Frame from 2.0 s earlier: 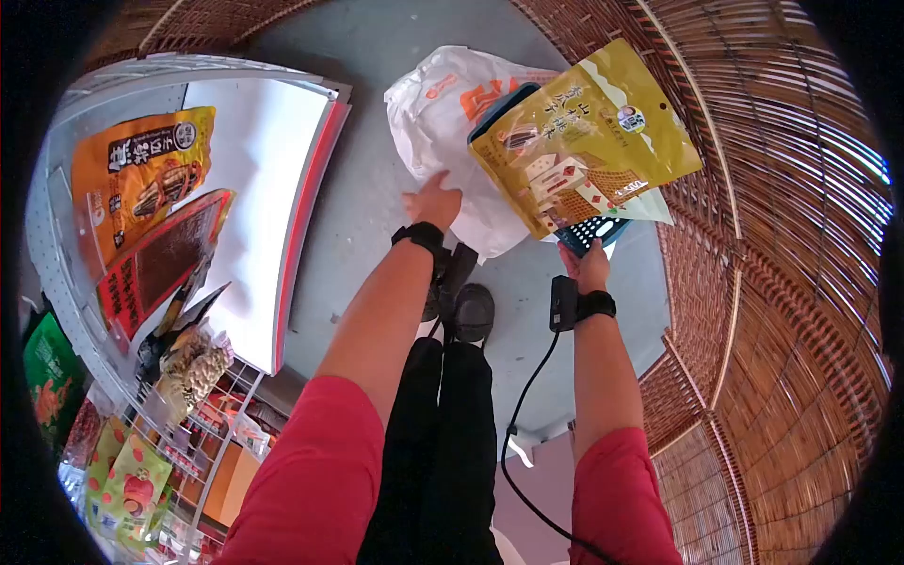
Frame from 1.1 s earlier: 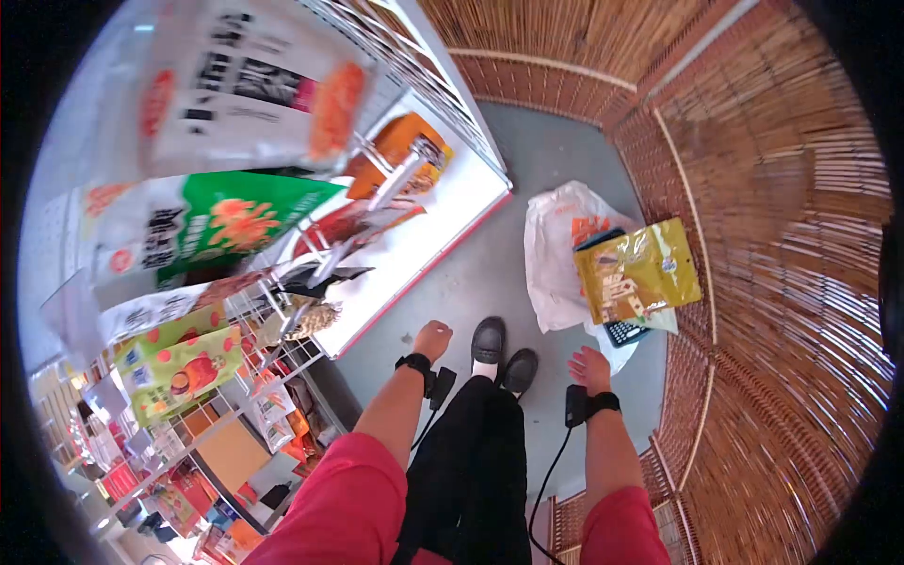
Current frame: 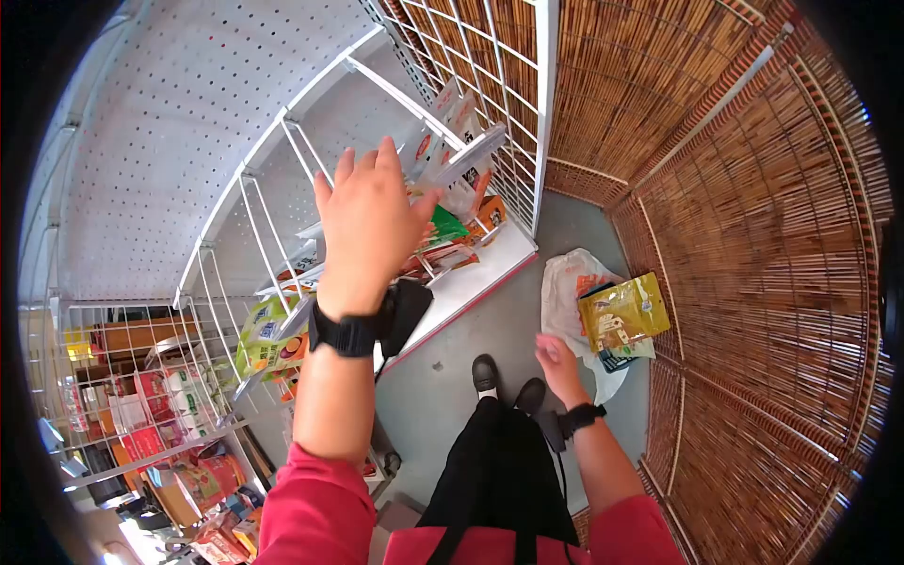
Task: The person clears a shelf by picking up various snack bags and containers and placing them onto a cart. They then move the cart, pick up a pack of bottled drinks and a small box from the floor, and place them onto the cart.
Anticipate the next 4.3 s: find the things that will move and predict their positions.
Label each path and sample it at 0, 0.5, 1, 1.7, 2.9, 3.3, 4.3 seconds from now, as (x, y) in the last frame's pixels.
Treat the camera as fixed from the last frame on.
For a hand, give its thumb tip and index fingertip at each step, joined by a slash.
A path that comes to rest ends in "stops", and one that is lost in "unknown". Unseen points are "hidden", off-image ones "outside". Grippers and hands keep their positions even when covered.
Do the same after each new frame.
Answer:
white spicy gluten snack bag: (455, 158) (468, 171) (481, 212) (503, 275) (563, 354) (575, 296) (580, 286)
left hand: (415, 191)/(386, 142) (426, 173)/(418, 162) (433, 208)/(424, 201) (472, 274)/(472, 274) (511, 385)/(513, 375) (473, 387)/(474, 380) (439, 349)/(439, 339)
right hand: (538, 353)/(540, 338) (576, 435)/(576, 430) (562, 393)/(561, 388) (549, 356)/(563, 331) (564, 367)/(565, 370) (578, 309)/(577, 312) (427, 229)/(443, 187)

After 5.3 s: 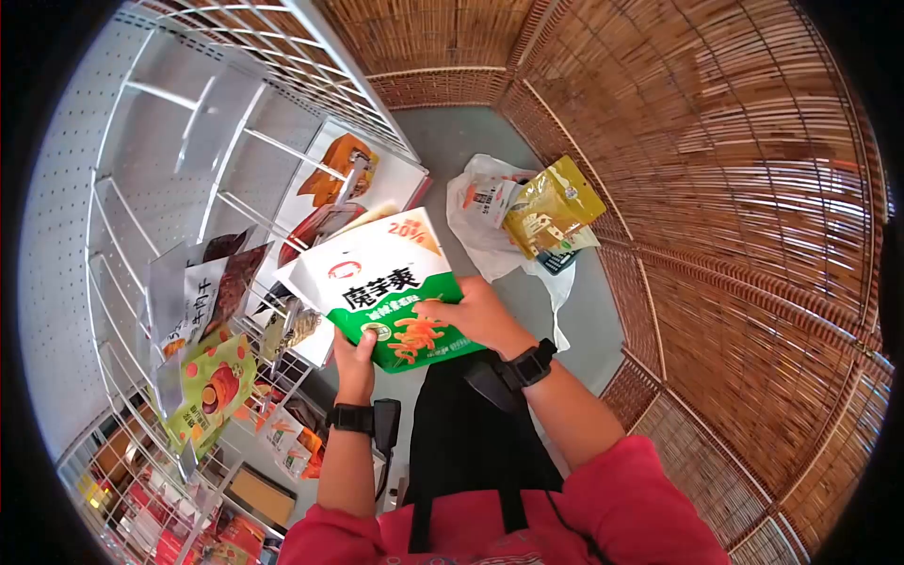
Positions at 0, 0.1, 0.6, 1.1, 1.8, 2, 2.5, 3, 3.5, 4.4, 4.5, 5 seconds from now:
green and white konjac snack bags: (384, 290) (411, 291) (469, 309) (498, 307) (491, 237) stops
white and red beef jerky bags: (205, 294) (205, 294) (205, 294) (205, 294) (205, 294) (205, 294) (205, 294) (193, 296) (239, 350) (542, 331) (559, 321) (572, 219)
left hand: (377, 337)/(362, 315) (387, 325)/(382, 314) (449, 328)/(446, 325) (475, 310)/(464, 301) (462, 315)/(460, 315) (431, 349)/(429, 348) (342, 329)/(336, 321) (223, 345)/(202, 346) (239, 387)/(236, 384) (432, 375)/(428, 366) (430, 375)/(426, 368) (418, 381)/(414, 377)
right hand: (423, 310)/(422, 305) (441, 311)/(440, 302) (487, 352)/(491, 327) (503, 331)/(507, 320) (522, 287)/(522, 285) (518, 291)/(518, 290) (366, 274)/(364, 250) (201, 310)/(185, 244) (252, 368)/(243, 346) (546, 349)/(552, 348) (564, 341)/(570, 346) (582, 249)/(578, 250)

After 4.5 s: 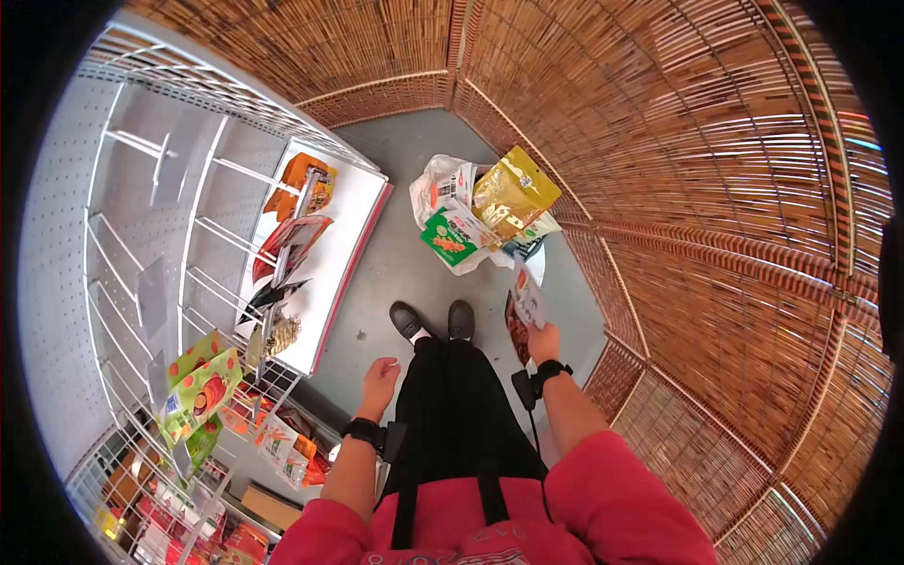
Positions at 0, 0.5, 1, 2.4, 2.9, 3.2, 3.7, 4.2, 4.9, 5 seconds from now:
white and red beef jerky bags: (524, 307) (529, 207) (543, 168) stops
yellow-green passion fruit snack bags: (199, 388) (199, 388) (199, 388) (209, 410) (290, 428) (342, 433) (406, 400) (503, 276) (511, 204) (511, 199)
left hand: (397, 367)/(394, 361) (389, 375)/(386, 372) (384, 377)/(381, 373) (216, 437)/(203, 430) (269, 450)/(255, 431) (319, 443)/(312, 431) (362, 406)/(356, 400) (383, 387)/(383, 387) (399, 381)/(399, 380) (398, 381)/(399, 381)
right hand: (528, 325)/(536, 329) (537, 233)/(535, 235) (496, 312)/(496, 311) (198, 431)/(197, 417) (284, 445)/(284, 431) (332, 437)/(332, 425) (431, 400)/(430, 391) (516, 288)/(514, 290) (544, 222)/(542, 223) (547, 215)/(546, 215)

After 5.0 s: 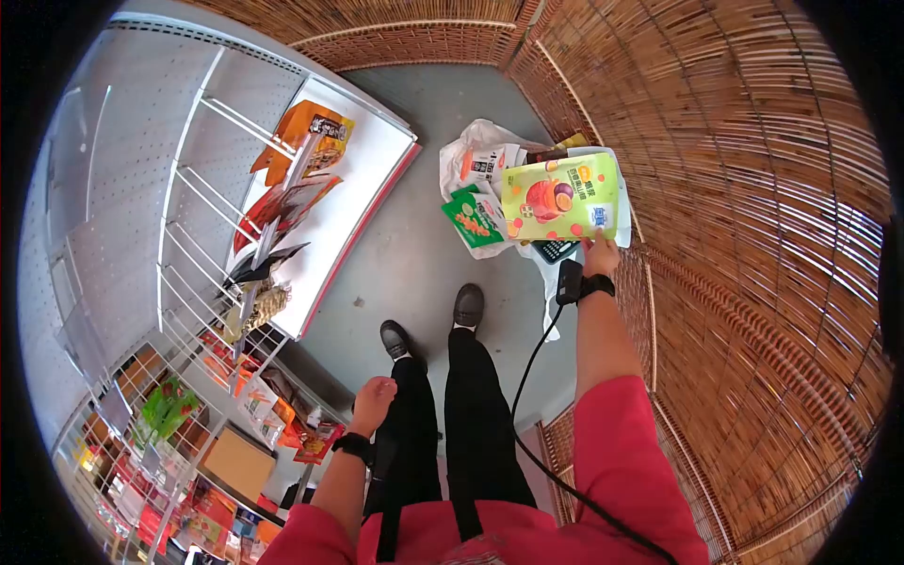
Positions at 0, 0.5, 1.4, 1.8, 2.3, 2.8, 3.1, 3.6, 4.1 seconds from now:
yellow-green passion fruit snack bags: (561, 198) (552, 203) (523, 216) stops
bright green plum snack bags: (168, 407) (168, 407) (168, 407) (168, 407) (168, 407) (162, 405) (169, 414) (192, 447) (283, 437)
left hand: (391, 386)/(391, 384) (393, 390)/(394, 388) (386, 397)/(386, 393) (372, 408)/(373, 405) (253, 415)/(242, 409) (177, 427)/(169, 424) (178, 430)/(162, 419) (200, 466)/(189, 448) (267, 460)/(255, 440)
right hand: (599, 227)/(596, 227) (595, 223)/(593, 224) (568, 257)/(568, 252) (527, 285)/(530, 279) (302, 353)/(302, 343) (167, 443)/(134, 401) (170, 445)/(161, 433) (192, 477)/(188, 468) (268, 464)/(271, 445)

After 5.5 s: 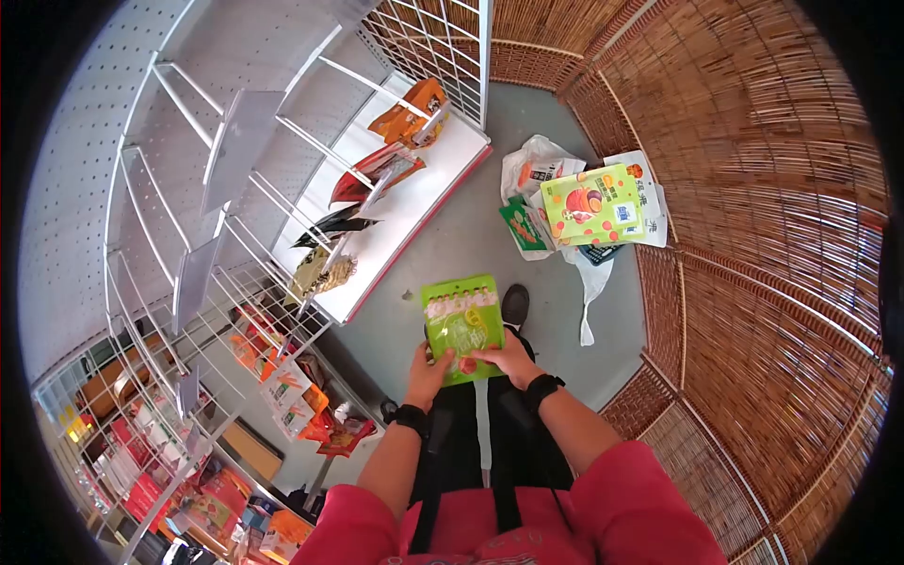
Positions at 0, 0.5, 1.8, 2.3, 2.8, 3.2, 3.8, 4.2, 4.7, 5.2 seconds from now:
bright green plum snack bags: (463, 328) (460, 209) (616, 214) (597, 304) (595, 296) (613, 269) (612, 297) (607, 286) (642, 254) (478, 200)
left hand: (452, 353)/(439, 345) (409, 374)/(407, 370) (450, 354)/(447, 350) (476, 321)/(467, 313) (485, 319)/(479, 323) (473, 290)/(468, 291) (483, 274)/(477, 275) (496, 236)/(491, 235) (508, 195)/(502, 192) (478, 208)/(474, 188)
right hand: (475, 353)/(478, 333) (450, 222)/(466, 213) (615, 232)/(624, 227) (597, 311)/(600, 310) (592, 296)/(597, 300) (611, 263)/(611, 269) (607, 302)/(613, 302) (604, 302)/(614, 296) (629, 270)/(643, 269) (507, 227)/(508, 198)

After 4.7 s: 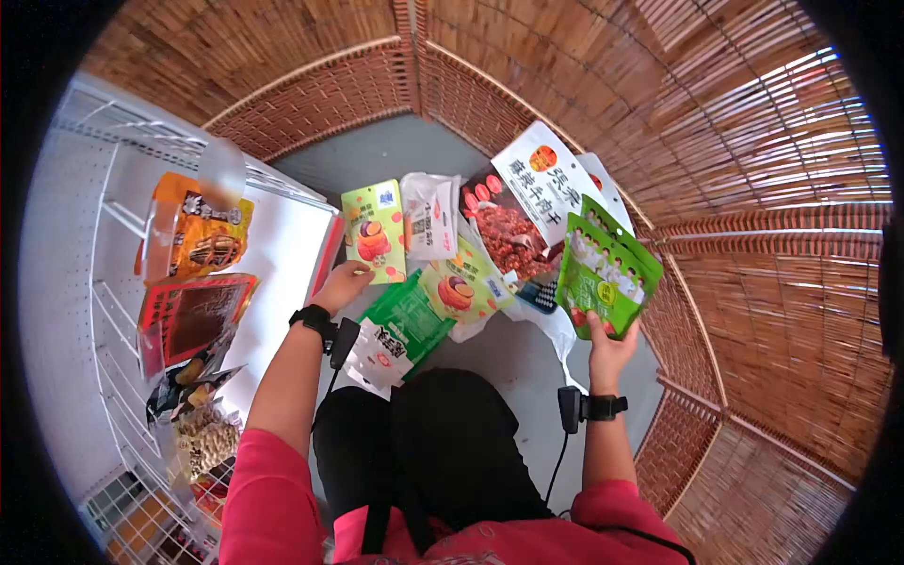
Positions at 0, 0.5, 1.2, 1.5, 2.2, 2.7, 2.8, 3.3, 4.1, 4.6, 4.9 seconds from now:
green and white konjac snack bags: (397, 331) (397, 331) (397, 331) (397, 331) (397, 331) (397, 331) (397, 331) (317, 388) (221, 423) (213, 474) (212, 472)
yellow-green passion fruit snack bags: (374, 232) (374, 232) (369, 238) (371, 235) (296, 269) (278, 258) stops
bright green plum snack bags: (607, 271) (309, 318) (267, 329) (256, 329) (252, 335) stops
left hand: (373, 275)/(369, 273) (287, 332)/(283, 299) (249, 343)/(262, 338) (233, 344)/(252, 343) (255, 369)/(262, 366) (253, 376)/(261, 371) (256, 375)/(263, 371) (248, 385)/(256, 379) (268, 380)/(273, 363) (267, 431)/(269, 419) (258, 445)/(260, 438)
right hand: (593, 313)/(616, 299) (362, 334)/(353, 286) (388, 267)/(397, 273) (390, 277)/(397, 277) (339, 282)/(339, 279) (393, 326)/(382, 299) (385, 335)/(364, 308) (381, 338)/(373, 325) (290, 322)/(291, 320) (384, 347)/(365, 322) (389, 358)/(363, 337)

